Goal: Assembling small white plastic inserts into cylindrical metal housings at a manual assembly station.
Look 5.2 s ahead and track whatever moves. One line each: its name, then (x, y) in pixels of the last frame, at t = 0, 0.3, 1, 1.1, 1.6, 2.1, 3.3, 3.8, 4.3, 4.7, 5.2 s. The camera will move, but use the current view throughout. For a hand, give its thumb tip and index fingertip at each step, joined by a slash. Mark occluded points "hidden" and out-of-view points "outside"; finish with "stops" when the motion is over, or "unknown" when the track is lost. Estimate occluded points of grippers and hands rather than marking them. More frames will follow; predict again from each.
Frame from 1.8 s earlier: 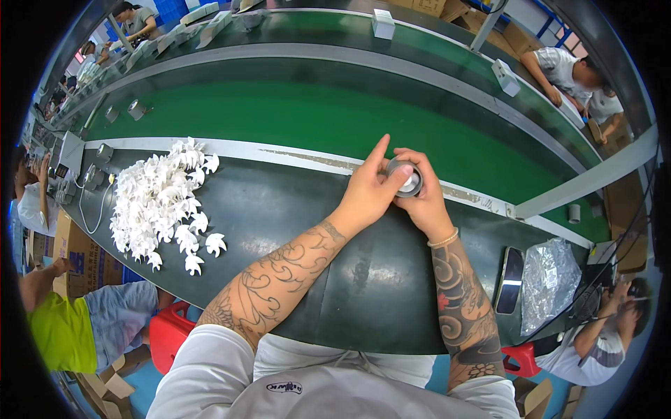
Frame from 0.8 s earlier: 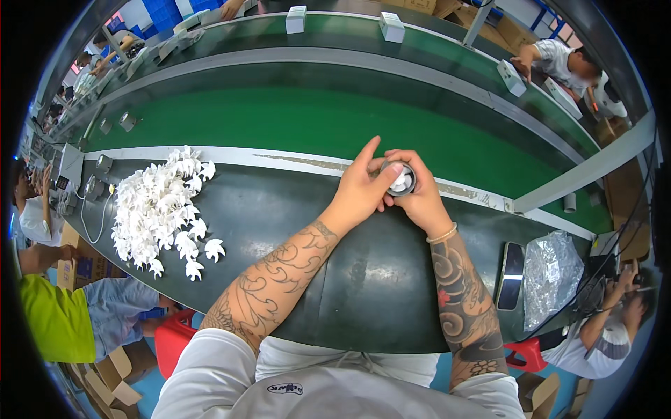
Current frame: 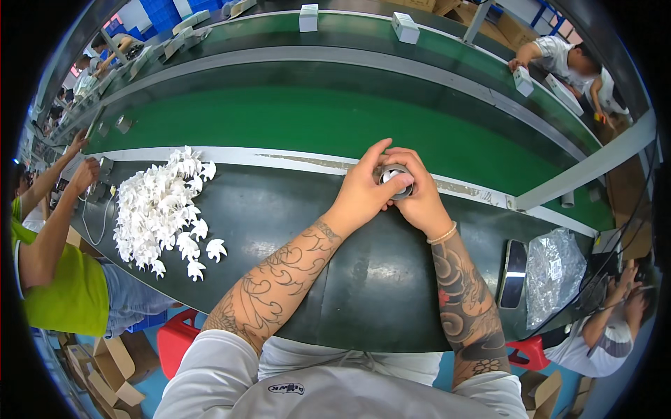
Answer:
gray cylindrical housing: (396, 180) (397, 182) (404, 175) (403, 176) (405, 179) (396, 168) (400, 170) (390, 175) (402, 178) (402, 170) (398, 164)
left hand: (405, 181)/(388, 142) (404, 179)/(388, 141) (405, 178)/(387, 138) (400, 173)/(380, 136) (401, 172)/(377, 130) (409, 182)/(385, 134) (407, 183)/(383, 129) (407, 184)/(384, 129) (393, 163)/(367, 123) (405, 180)/(379, 126) (407, 184)/(387, 131)
right hand: (391, 192)/(387, 162) (391, 191)/(389, 161) (393, 187)/(396, 156) (393, 187)/(394, 156) (393, 187)/(397, 157) (388, 184)/(395, 150) (391, 183)/(395, 155) (385, 191)/(383, 161) (392, 188)/(401, 156) (385, 180)/(405, 149) (377, 181)/(399, 147)

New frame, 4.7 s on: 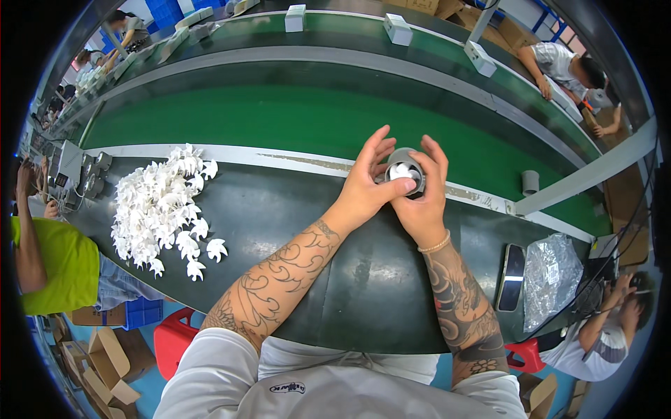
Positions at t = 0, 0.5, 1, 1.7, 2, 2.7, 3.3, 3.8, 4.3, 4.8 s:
gray cylindrical housing: (405, 173) (401, 167) (380, 149) (264, 82) stops
gray cylindrical housing: (529, 182) (529, 182) (529, 182) (529, 182) (559, 166) (388, 207) (402, 193) (416, 182) (373, 193) (370, 190)
white plastic fan insert: (403, 175) (401, 169) (381, 147) (254, 73) (254, 73) (254, 73) (254, 73) (254, 73) (254, 73) hidden
white plastic fan insert: (216, 249) (216, 249) (216, 249) (216, 249) (216, 249) (240, 252) (260, 253) (320, 164) (365, 194) (366, 197)
left hand: (409, 183)/(384, 128) (410, 187)/(392, 134) (385, 165)/(371, 136) (496, 178)/(515, 160) (487, 126)/(488, 126) (254, 249)/(249, 232) (271, 261)/(262, 238) (333, 164)/(334, 153) (365, 200)/(367, 189) (359, 200)/(363, 188)
right hand: (389, 183)/(410, 153) (380, 183)/(403, 150) (387, 179)/(407, 139) (363, 176)/(370, 163) (375, 173)/(382, 164) (380, 171)/(383, 146) (378, 179)/(385, 155) (392, 168)/(411, 143) (371, 198)/(374, 163) (366, 208)/(370, 162)

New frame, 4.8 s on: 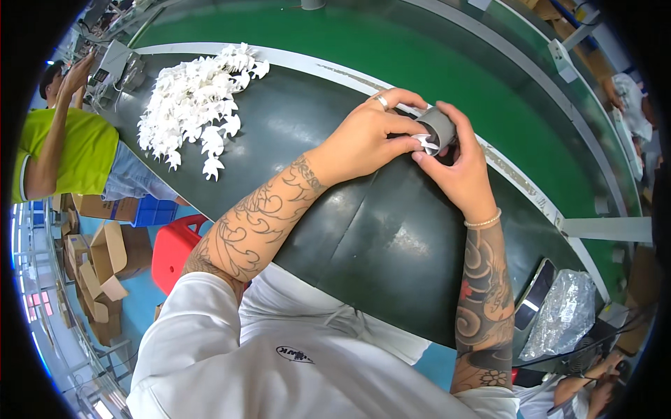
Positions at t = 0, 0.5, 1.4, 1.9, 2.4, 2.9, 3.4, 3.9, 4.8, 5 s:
gray cylindrical housing: (435, 130) (435, 128) (413, 139) (372, 25) stops
gray cylindrical housing: (632, 261) (632, 261) (632, 261) (632, 261) (632, 261) (632, 261) (632, 261) (604, 222) (490, 135) (448, 151)
white plastic fan insert: (425, 141) (424, 139) (408, 145) (375, 17) stops
white plastic fan insert: (261, 69) (261, 69) (261, 69) (261, 69) (261, 69) hidden hidden hidden (442, 116) (449, 147)
left hand: (417, 142)/(424, 130) (418, 142)/(415, 132) (418, 146)/(412, 125) (403, 96)/(395, 96) (357, 58)/(363, 64) (312, 66)/(287, 46) (386, 95)/(389, 83) (412, 102)/(421, 92) (442, 125)/(447, 120) (448, 158)/(451, 150)
right hand: (419, 155)/(439, 108) (418, 155)/(441, 105) (419, 161)/(432, 112) (443, 139)/(452, 127) (400, 156)/(398, 131) (406, 145)/(393, 142) (462, 128)/(460, 117) (586, 156)/(593, 167) (486, 144)/(507, 118) (434, 158)/(456, 130)

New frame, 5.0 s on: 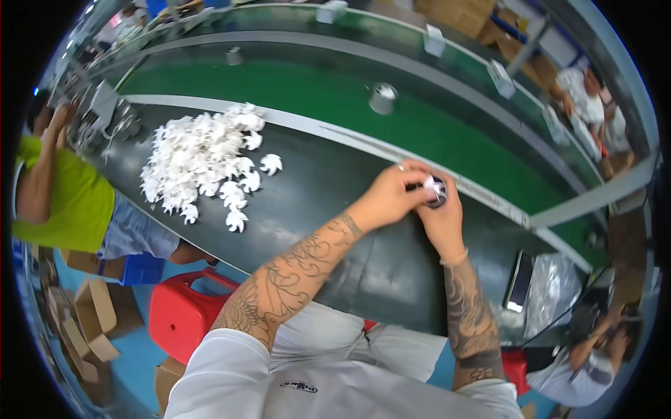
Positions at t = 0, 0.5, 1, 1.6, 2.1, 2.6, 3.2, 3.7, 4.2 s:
gray cylindrical housing: (434, 191) (426, 190) (424, 190) (419, 192) (423, 208) (436, 129) stops
white plastic fan insert: (431, 188) (413, 196) (414, 196) (414, 198) (423, 207) (441, 124) stops
white plastic fan insert: (270, 163) (270, 163) (270, 163) (270, 163) (270, 163) (270, 163) (262, 170) (409, 189) (382, 167)
left hand: (431, 196)/(432, 190) (410, 197)/(414, 189) (413, 198)/(410, 190) (411, 195)/(400, 187) (429, 208)/(420, 191) (404, 161)/(397, 149) (350, 154)/(329, 129) (394, 190)/(402, 172) (377, 164)/(367, 151)
right hand: (418, 198)/(432, 173) (413, 209)/(427, 177) (416, 209)/(427, 177) (416, 212)/(420, 179) (407, 222)/(419, 175) (434, 217)/(425, 218) (433, 196)/(428, 187) (433, 197)/(428, 191) (449, 192)/(442, 190)

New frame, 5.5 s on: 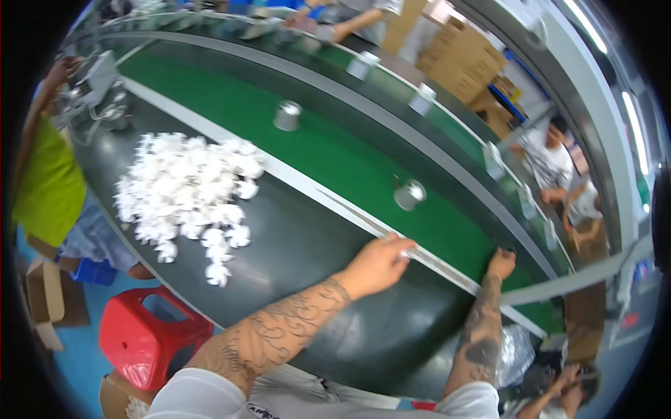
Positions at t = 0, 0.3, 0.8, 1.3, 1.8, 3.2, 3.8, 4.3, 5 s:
gray cylindrical housing: (507, 250) (449, 252) (411, 268) (408, 269) (401, 268) (446, 192) stops
gray cylindrical housing: (539, 301) (539, 301) (539, 301) (539, 301) (539, 301) (539, 301) (539, 301) (500, 286) (437, 262)
white plastic fan insert: (407, 252) (397, 248) (416, 281) (436, 291) (442, 291) (469, 215) stops
left hand: (404, 256)/(406, 242) (406, 251)/(406, 245) (401, 280)/(403, 275) (395, 275)/(399, 266) (395, 276)/(389, 270) (396, 256)/(391, 251) (386, 238)/(381, 239) (386, 243)/(381, 244) (356, 229)/(349, 215)
right hand: (497, 246)/(501, 250) (442, 254)/(454, 239) (404, 281)/(419, 254) (403, 287)/(415, 257) (401, 289)/(411, 260) (414, 294)/(410, 296) (405, 283)/(403, 277) (489, 241)/(500, 235) (450, 258)/(450, 258)

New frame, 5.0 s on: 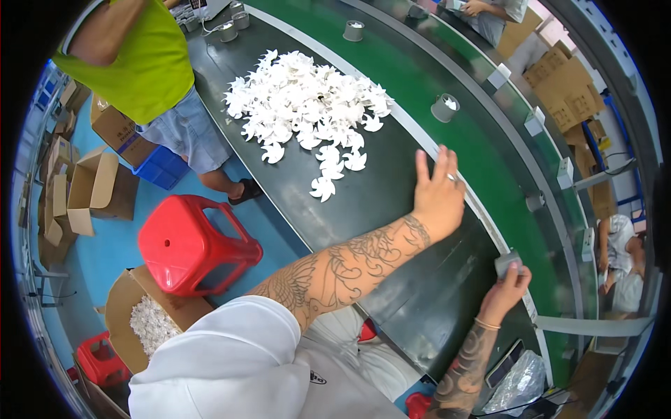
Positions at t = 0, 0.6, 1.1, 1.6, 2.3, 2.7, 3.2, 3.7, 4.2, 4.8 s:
white plastic fan insert: hidden hidden (469, 229) (481, 266) (477, 265) (476, 265) (477, 257) stops
left hand: (460, 199)/(458, 184) (456, 210)/(471, 201) (467, 221)/(478, 221) (475, 262)/(482, 258) (473, 262)/(473, 255) (472, 263)/(471, 257) (474, 264)/(491, 242) (475, 255)/(488, 236) (476, 257)/(488, 240) (476, 256)/(486, 246)
right hand: (522, 263)/(521, 264) (507, 261)/(508, 263) (509, 264)/(505, 264) (502, 262)/(492, 250) (498, 261)/(492, 245) (500, 262)/(491, 245) (492, 261)/(486, 245) (478, 262)/(491, 243) (478, 261)/(487, 246) (479, 261)/(483, 248)

